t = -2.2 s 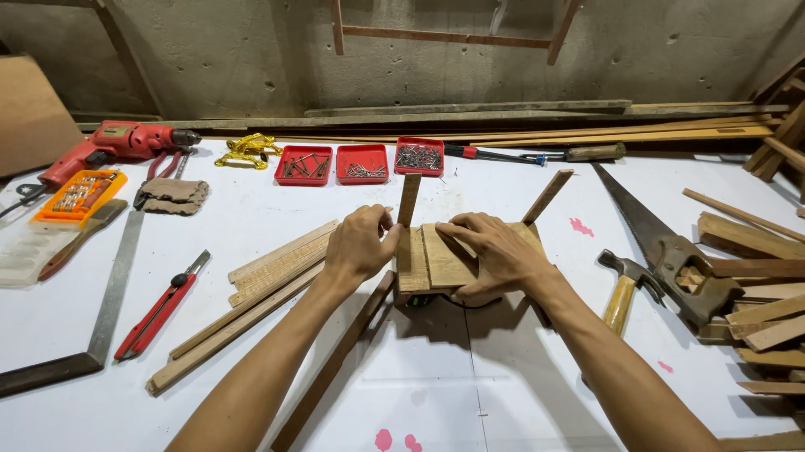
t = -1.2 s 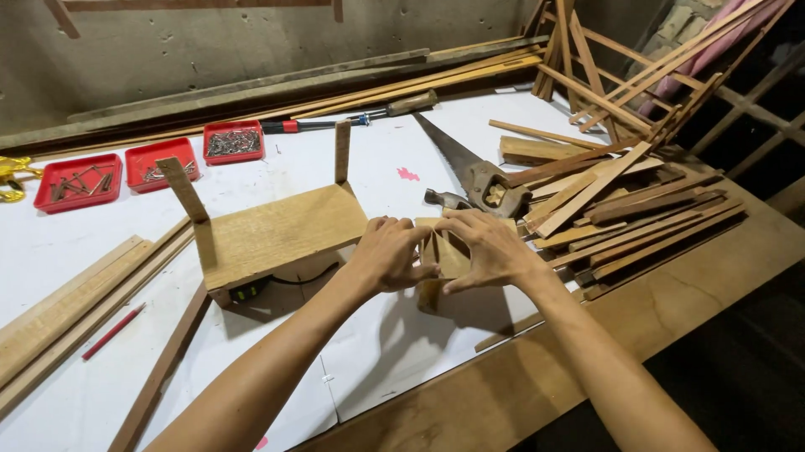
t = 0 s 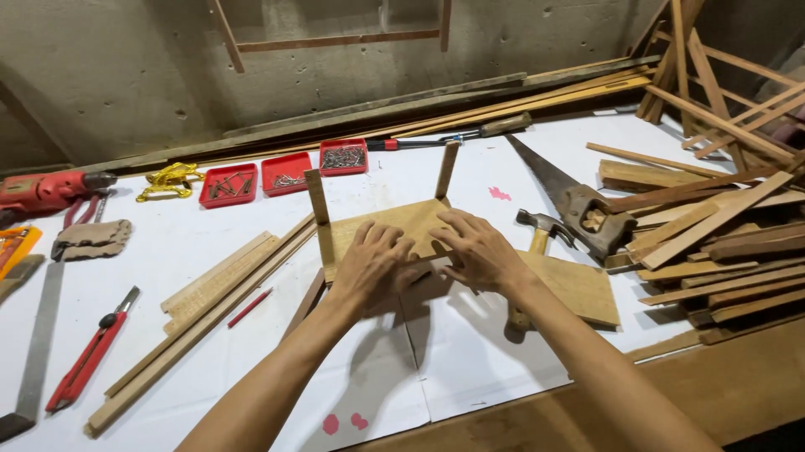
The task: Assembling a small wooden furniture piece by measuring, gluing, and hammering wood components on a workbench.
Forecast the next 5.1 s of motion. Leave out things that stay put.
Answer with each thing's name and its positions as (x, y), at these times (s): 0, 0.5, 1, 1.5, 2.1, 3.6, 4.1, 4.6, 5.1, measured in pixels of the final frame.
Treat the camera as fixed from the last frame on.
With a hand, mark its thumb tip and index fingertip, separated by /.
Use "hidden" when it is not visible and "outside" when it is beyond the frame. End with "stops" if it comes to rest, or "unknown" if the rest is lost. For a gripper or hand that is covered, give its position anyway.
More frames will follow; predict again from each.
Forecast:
miniature wooden bench assembly: (390, 235) (384, 225) (383, 200) (382, 206) (385, 198) (401, 203) (416, 227) (420, 227) (414, 229)
black and green tape measure: (348, 286) (348, 286) (348, 286) (348, 286) (348, 286) (348, 286) (348, 286) (360, 335) (353, 339)
left hand: (414, 275)/(407, 242) (360, 261)/(366, 235) (361, 208)/(358, 203) (352, 213)/(357, 203) (365, 209)/(361, 198) (401, 214)/(391, 223) (423, 246)/(416, 243) (387, 324)/(367, 315) (389, 299)/(390, 296)
right hand: (439, 273)/(434, 231) (425, 238)/(412, 219) (427, 200)/(421, 188) (417, 202)/(408, 188) (412, 195)/(407, 173) (408, 202)/(410, 181) (423, 225)/(423, 205) (418, 223)/(425, 198) (414, 224)/(421, 197)

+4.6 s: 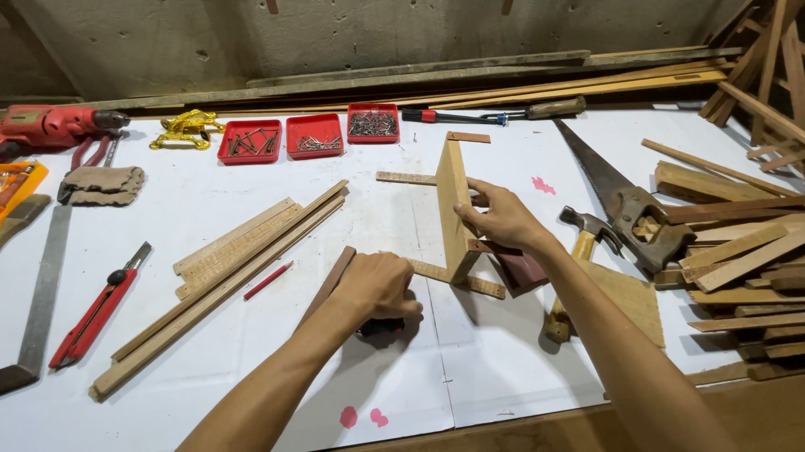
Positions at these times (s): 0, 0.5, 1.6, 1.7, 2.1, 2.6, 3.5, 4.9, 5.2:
miniature wooden bench assembly: (455, 211) (449, 212) (448, 213) (448, 214) (447, 212) (443, 204) (442, 201) (368, 185) (286, 169)
black and green tape measure: (381, 319) (365, 312) stops
left hand: (411, 311)/(390, 300) (414, 284)/(415, 281) (405, 186)/(400, 172) (397, 178)/(396, 176) (394, 177)/(398, 174) (430, 228)/(426, 211) (446, 236)/(436, 191) (278, 195)/(283, 213) (176, 182)/(177, 211)
right hand: (455, 207)/(462, 179) (450, 207)/(459, 178) (440, 165)/(444, 179) (439, 165)/(444, 176) (438, 166)/(443, 177) (449, 174)/(460, 170) (474, 205)/(473, 198) (476, 141)/(484, 149) (384, 152)/(379, 167)

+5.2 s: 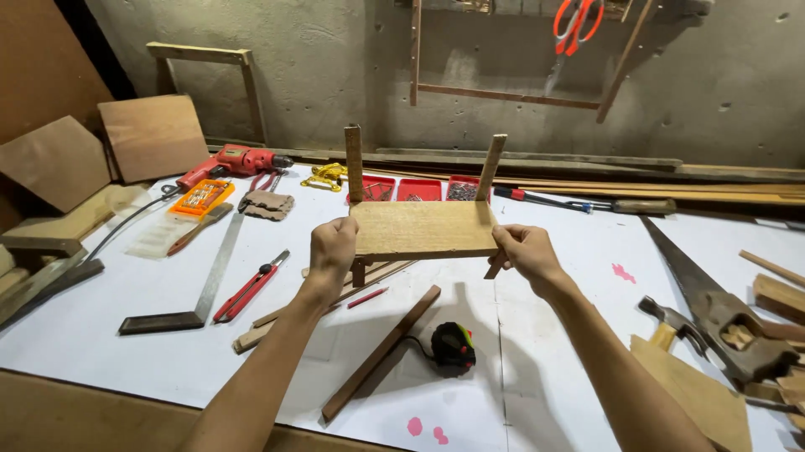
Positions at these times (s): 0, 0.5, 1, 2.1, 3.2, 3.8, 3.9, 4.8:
miniature wooden bench assembly: (423, 229) (326, 209) (157, 229) (64, 310) (97, 302) stops
dark brown wooden stick: (381, 353) (381, 353) (381, 353) (381, 353) (381, 353) (381, 353) (381, 353) (341, 319)
left hand: (352, 224)/(349, 243) (243, 210)/(248, 213) (70, 269)/(44, 255) (21, 358)/outside (209, 301)/(210, 305) (388, 291)/(384, 285) (399, 294)/(395, 289) (352, 313)/(352, 300)
right hand: (496, 229)/(488, 240) (397, 194)/(393, 207) (242, 189)/(246, 207) (146, 263)/(137, 259) (310, 252)/(308, 248) (438, 277)/(434, 271) (438, 280)/(434, 275) (397, 306)/(388, 280)

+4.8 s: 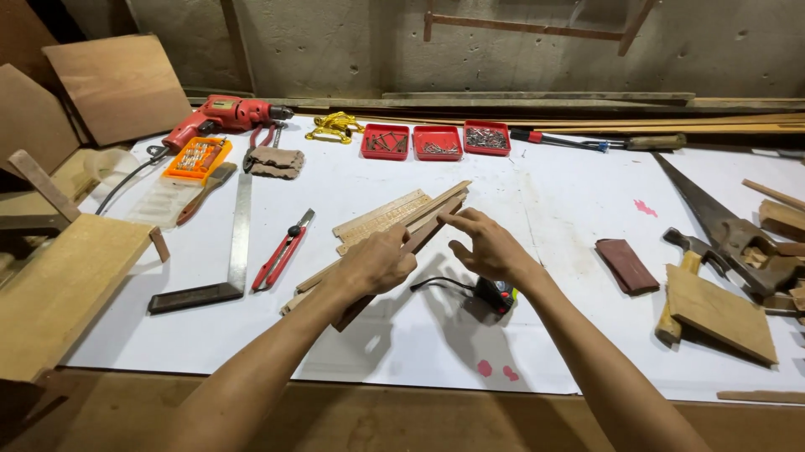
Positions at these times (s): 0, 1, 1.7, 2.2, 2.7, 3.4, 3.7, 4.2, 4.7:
dark brown wooden stick: (392, 266) (330, 208) stops
black and green tape measure: (494, 295) (494, 295) (494, 295) (492, 292) (491, 270) (451, 260) (471, 255) (466, 231) (362, 225)
left hand: (407, 258)/(400, 245) (337, 205)/(333, 194) (366, 221)/(367, 202) (462, 264)/(461, 249) (485, 267)/(477, 235) (449, 238)/(448, 250) (473, 240)/(471, 245) (465, 247)/(464, 223) (368, 245)/(357, 221)
right hand: (454, 247)/(438, 219) (362, 201)/(348, 182) (396, 208)/(392, 187) (490, 291)/(487, 250) (496, 300)/(494, 248) (459, 294)/(467, 235) (485, 285)/(491, 237) (487, 244)/(482, 228) (383, 230)/(374, 219)

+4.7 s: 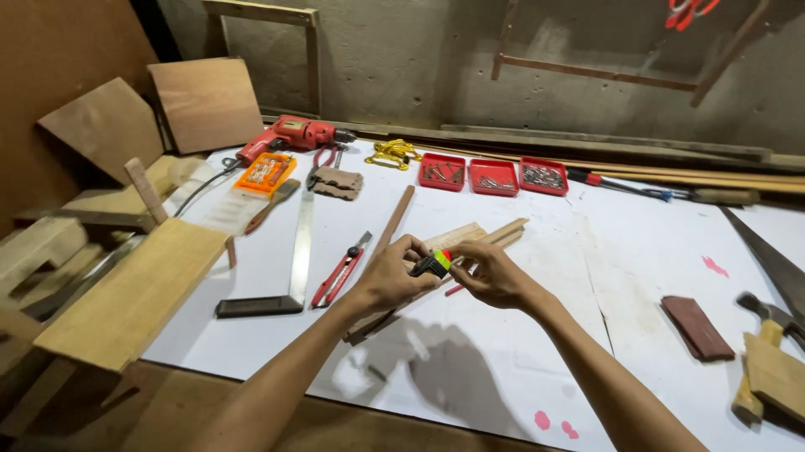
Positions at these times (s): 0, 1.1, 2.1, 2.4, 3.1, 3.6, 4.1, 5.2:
black and green tape measure: (431, 264) (357, 259) (340, 220) (347, 219) (344, 229) stops
thin flat wooden slat: hidden hidden hidden hidden (457, 264) (460, 249) (462, 248) (648, 261)
left hand: (435, 285)/(423, 258) (352, 278)/(361, 244) (352, 224)/(348, 222) (356, 227)/(348, 224) (417, 296)/(402, 293) (410, 280)/(395, 270) (413, 276)/(399, 267) (593, 273)/(571, 274)
right hand: (451, 271)/(442, 258) (402, 269)/(374, 249) (363, 244)/(355, 215) (374, 234)/(366, 213) (433, 282)/(429, 276) (426, 269)/(423, 262) (442, 273)/(426, 255) (663, 276)/(642, 261)

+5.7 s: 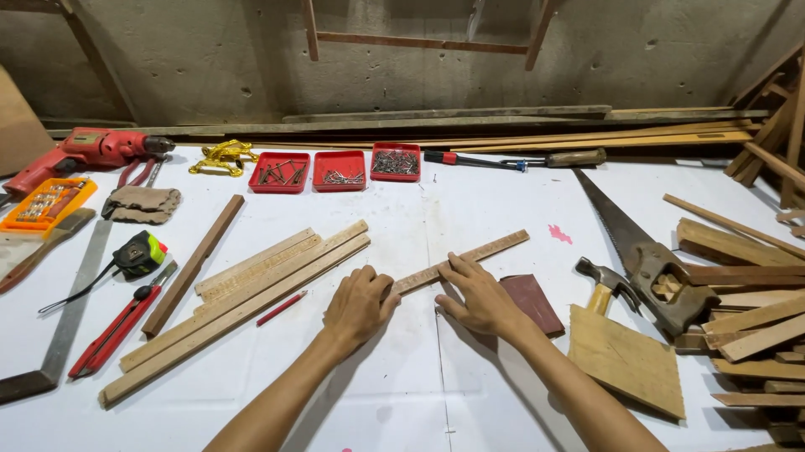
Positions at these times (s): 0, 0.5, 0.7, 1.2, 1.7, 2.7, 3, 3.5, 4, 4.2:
thin flat wooden slat: (440, 270) (453, 247) (451, 244) (443, 240) (445, 237) (432, 239) stops
pale flat wooden slat: (245, 296) (245, 296) (245, 296) (245, 296) (245, 296) (245, 296) (245, 296) (218, 297) (259, 275) (303, 271)
left hand: (398, 301)/(387, 293) (416, 255)/(417, 249) (410, 252)/(408, 244) (387, 251)/(402, 246) (393, 242)/(397, 251) (353, 276)/(349, 257) (267, 277)/(264, 254) (192, 324)/(194, 308) (226, 306)/(230, 282) (271, 299)/(270, 284)
right hand: (438, 300)/(441, 267) (445, 284)/(463, 253) (445, 281)/(462, 249) (440, 281)/(448, 244) (446, 265)/(456, 253) (418, 259)/(425, 240) (330, 274)/(331, 249) (257, 287)/(252, 280) (289, 268)/(297, 259) (334, 266)/(338, 260)

